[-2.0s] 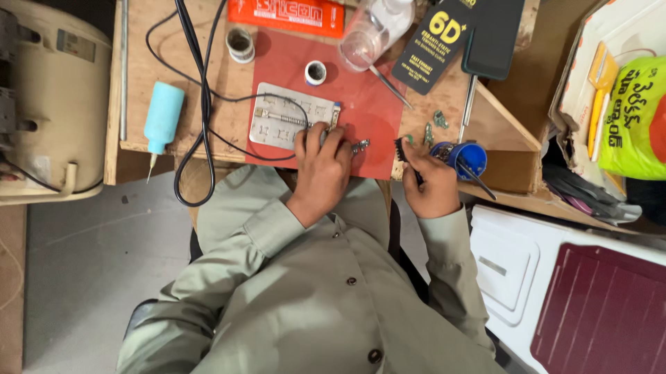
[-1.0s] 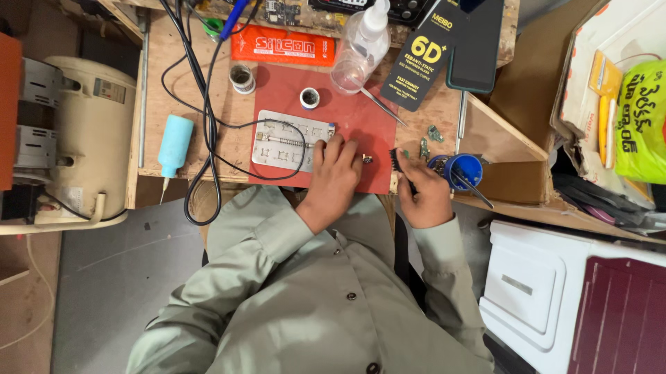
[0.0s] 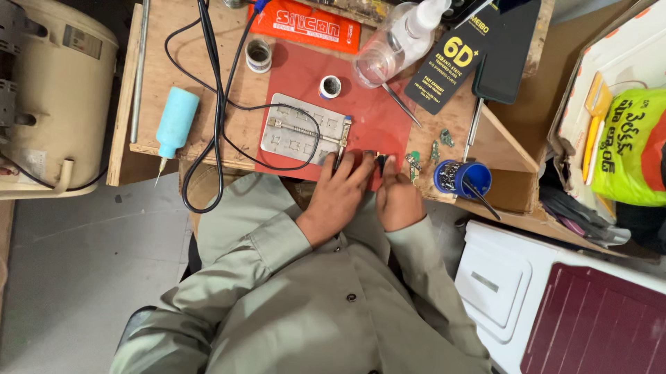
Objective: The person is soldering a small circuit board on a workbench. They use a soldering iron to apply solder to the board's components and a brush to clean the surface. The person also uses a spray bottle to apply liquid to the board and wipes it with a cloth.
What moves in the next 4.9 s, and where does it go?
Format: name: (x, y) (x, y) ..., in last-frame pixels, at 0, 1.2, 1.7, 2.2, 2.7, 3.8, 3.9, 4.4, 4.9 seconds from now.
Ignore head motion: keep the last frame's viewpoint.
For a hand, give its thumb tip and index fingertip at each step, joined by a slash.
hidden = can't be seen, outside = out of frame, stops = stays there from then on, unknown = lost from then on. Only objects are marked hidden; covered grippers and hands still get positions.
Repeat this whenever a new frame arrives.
black cleaning brush: (382, 168) (414, 167) (425, 160) (418, 155) (418, 162) (418, 130) (419, 125) (425, 129) (425, 129)
metal tweezers: (402, 105) (402, 105) (402, 105) (402, 105) (402, 105) (402, 105) (402, 105) (398, 104) (422, 122)
left hand: (359, 188)/(365, 164) (361, 185)/(370, 159) (364, 187)/(373, 161) (363, 186)/(372, 163) (365, 185)/(373, 161) (364, 184)/(373, 160) (363, 185)/(374, 161) (366, 185)/(377, 162) (369, 184)/(379, 160)
right hand: (384, 186)/(395, 151) (383, 182)/(385, 154) (383, 182)/(385, 152) (382, 172)/(382, 146) (392, 183)/(385, 158) (394, 157)/(374, 133) (393, 150)/(380, 127) (406, 115)/(406, 106) (425, 137)/(429, 134)

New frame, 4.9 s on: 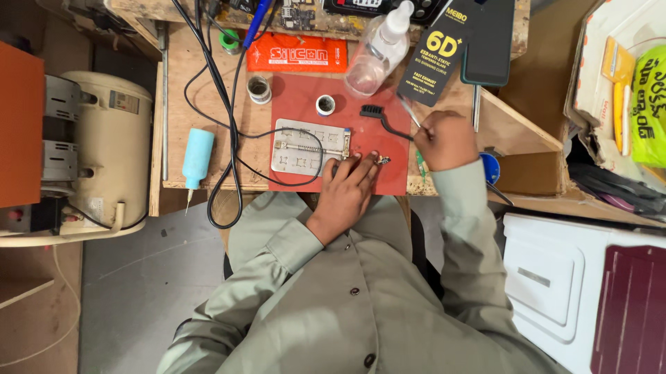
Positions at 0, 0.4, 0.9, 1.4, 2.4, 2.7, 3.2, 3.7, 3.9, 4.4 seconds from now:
small circuit board: (382, 160) (380, 159) (381, 158) hidden hidden hidden hidden hidden hidden (369, 164)
metal tweezers: (415, 118) (428, 124) (397, 119) (355, 122) (351, 117) (356, 117) (366, 110) (359, 116) (368, 111) (380, 113)
black 6D screen protector package: (437, 53) (440, 68) (425, 78) stops
left hand: (370, 186)/(376, 161) (367, 184)/(374, 161) (367, 186)/(375, 161) (370, 187)/(368, 177) (369, 186)/(369, 175) (370, 186)/(370, 174) (369, 189)/(370, 180) (318, 119)/(314, 85) (315, 109)/(321, 92) (314, 113)/(319, 89)
right hand: (421, 133)/(425, 130) (423, 132)/(418, 128) (380, 119)/(387, 121) (340, 115)/(340, 105) (340, 113)/(340, 99) (342, 109)/(344, 111) (347, 105)/(351, 104) (342, 111)/(343, 110) (346, 106)/(349, 105) (370, 109)/(372, 105)

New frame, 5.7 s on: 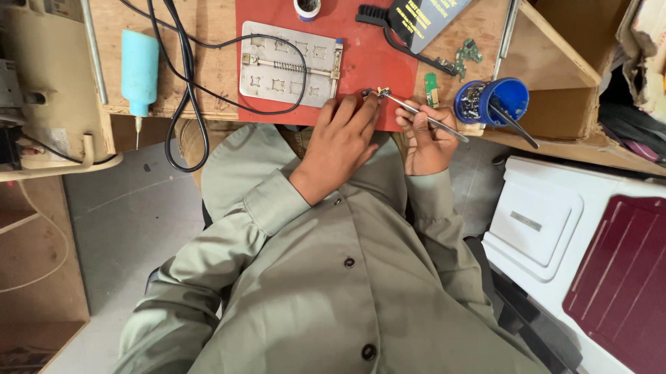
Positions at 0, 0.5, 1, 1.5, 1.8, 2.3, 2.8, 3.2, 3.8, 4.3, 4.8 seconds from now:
metal tweezers: (426, 117) (427, 118) (424, 123) (411, 134) (422, 122) outside outside (346, 6) stops
blue soldering iron: hidden hidden hidden hidden hidden hidden hidden (487, 113) (429, 143) stops
left hand: (371, 148)/(372, 104) (368, 142)/(372, 101) (365, 140)/(370, 101) (364, 133)/(369, 98) (363, 132)/(371, 99) (364, 132)/(377, 99) (368, 132)/(374, 111) (363, 132)/(377, 97) (361, 137)/(377, 100) (357, 128)/(366, 94) (356, 126)/(366, 93)
right hand: (421, 114)/(423, 110) (420, 115)/(423, 110) (411, 114)/(414, 113) (416, 144)/(397, 129) (410, 113)/(409, 112) (375, 18)/outside unknown

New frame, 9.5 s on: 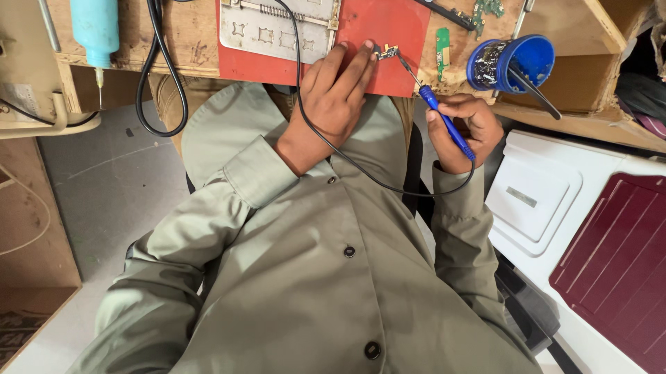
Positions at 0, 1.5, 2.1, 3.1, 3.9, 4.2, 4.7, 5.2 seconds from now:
blue soldering iron: (441, 114) (442, 112) (445, 111) (438, 114) (433, 118) (434, 119) (426, 119) (426, 122)
right hand: (433, 112)/(445, 111) (433, 109)/(445, 108) (436, 108)/(449, 108) (429, 110)/(440, 112) (428, 113)/(438, 115) (427, 115)/(438, 117) (420, 115)/(433, 119) (420, 115)/(435, 121)

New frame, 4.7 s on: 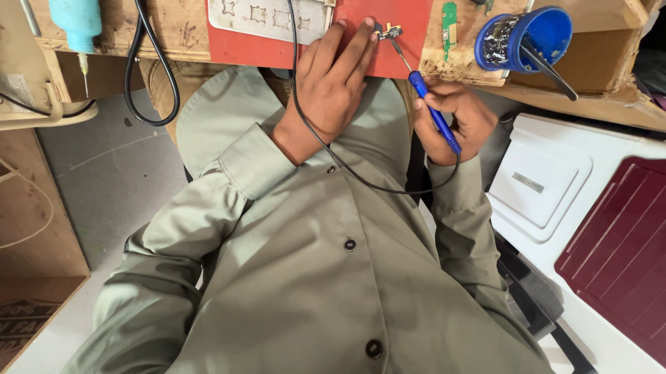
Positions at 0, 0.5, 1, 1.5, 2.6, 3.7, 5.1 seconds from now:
small circuit board: (388, 33) (388, 32) (388, 35) (388, 33) (384, 55) (386, 57) (382, 53)
blue soldering iron: (429, 104) (429, 107) (430, 108) (435, 109) (436, 121) (431, 124) (456, 16)
left hand: (353, 71)/(370, 31) (353, 71)/(371, 30) (354, 71)/(370, 32) (354, 70)/(369, 31) (360, 82)/(369, 54) stops
right hand: (422, 99)/(436, 103) (422, 100)/(439, 106) (423, 101)/(439, 109) (427, 100)/(442, 108) (425, 112)/(441, 119) (422, 116)/(438, 123) (443, 7)/(458, 19)

